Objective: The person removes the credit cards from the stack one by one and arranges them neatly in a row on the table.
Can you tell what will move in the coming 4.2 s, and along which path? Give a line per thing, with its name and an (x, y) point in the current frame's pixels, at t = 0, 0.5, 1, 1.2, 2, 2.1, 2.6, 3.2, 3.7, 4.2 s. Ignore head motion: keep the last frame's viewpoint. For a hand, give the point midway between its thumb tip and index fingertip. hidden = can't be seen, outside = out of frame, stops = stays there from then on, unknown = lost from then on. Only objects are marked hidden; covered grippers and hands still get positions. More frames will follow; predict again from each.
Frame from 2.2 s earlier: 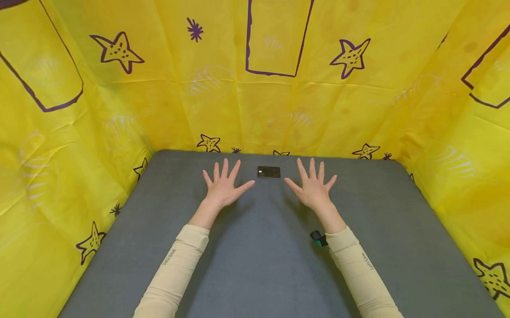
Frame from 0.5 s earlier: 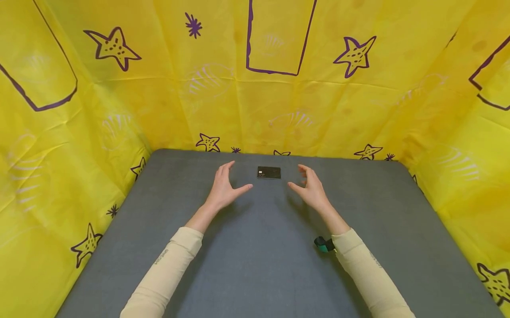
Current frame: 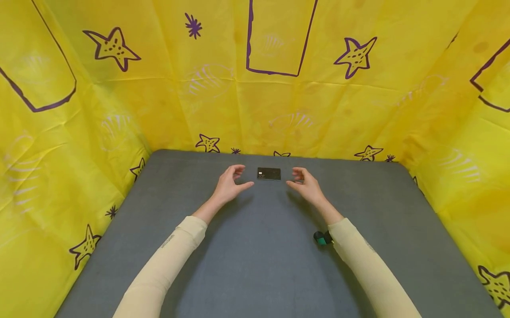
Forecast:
left hand: (245, 175) (251, 174) (254, 174) (257, 173) (257, 174) (258, 174) (258, 174) (257, 173) (255, 171) (249, 173)
right hand: (288, 176) (283, 175) (279, 174) (278, 173) (276, 175) (276, 175) (276, 175) (276, 174) (274, 172) (269, 173)

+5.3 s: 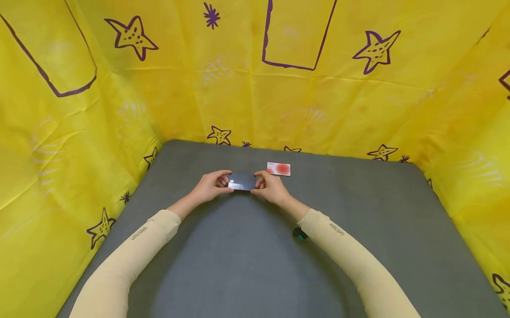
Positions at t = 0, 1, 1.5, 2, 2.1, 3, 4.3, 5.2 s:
plain black chip card: (242, 182) (222, 186) (218, 185) (218, 185) (218, 185) (218, 186) stops
left hand: (229, 182) (209, 187) (204, 186) (203, 186) (203, 186) (203, 185) (236, 183) (257, 175)
right hand: (250, 184) (230, 188) (224, 188) (224, 188) (224, 188) (226, 189) (247, 188) (277, 175)

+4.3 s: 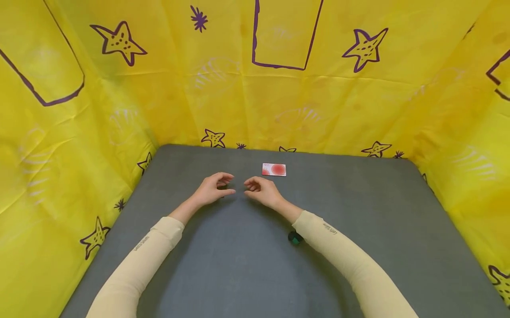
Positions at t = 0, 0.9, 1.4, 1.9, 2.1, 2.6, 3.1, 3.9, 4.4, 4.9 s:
left hand: (230, 185) (251, 176) (256, 174) (259, 173) (260, 172) stops
right hand: (241, 190) (272, 176) (278, 173) stops

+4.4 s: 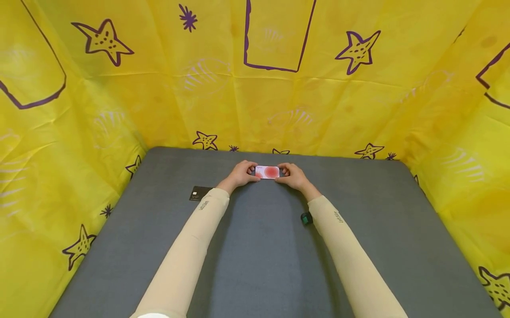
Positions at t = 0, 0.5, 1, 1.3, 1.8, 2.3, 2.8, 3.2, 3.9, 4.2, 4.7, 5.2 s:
pink and red card: (268, 172) (268, 171) (267, 171) (267, 170) (261, 176) (253, 185) (245, 193) (238, 197) (233, 195) stops
left hand: (256, 173) (256, 173) (255, 171) (256, 171) (250, 176) (241, 185) (232, 195) (225, 198) (220, 196) stops
right hand: (275, 174) (274, 174) (274, 173) (275, 172) (269, 178) (261, 187) (253, 195) (247, 198) (241, 198) stops

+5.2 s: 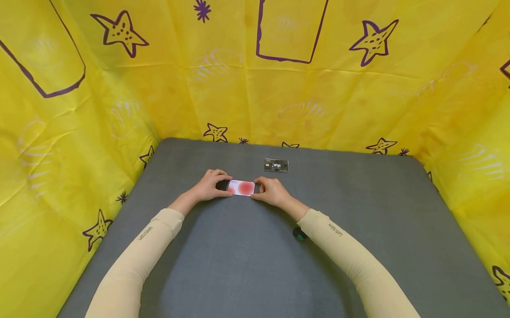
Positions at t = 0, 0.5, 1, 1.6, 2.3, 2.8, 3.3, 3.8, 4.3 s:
left hand: (228, 187) (228, 188) (228, 188) (230, 186) (240, 182) (247, 175) (258, 171) (262, 170) (263, 168)
right hand: (249, 191) (249, 191) (250, 192) (252, 191) (261, 186) (271, 178) (281, 172) (285, 170) (285, 168)

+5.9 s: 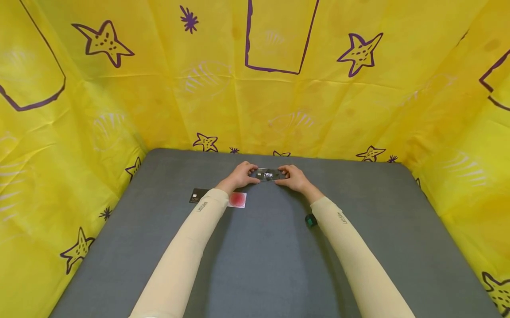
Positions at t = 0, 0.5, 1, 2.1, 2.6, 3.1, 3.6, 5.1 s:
dark VIP card: (268, 175) (268, 175) (269, 173) (268, 181) (268, 188) (265, 194) (262, 199) (261, 200)
left hand: (256, 175) (256, 175) (257, 174) (256, 181) (256, 189) (252, 196) (250, 200) (247, 202)
right hand: (275, 176) (274, 175) (275, 174) (275, 183) (275, 190) (272, 197) (270, 202) (268, 204)

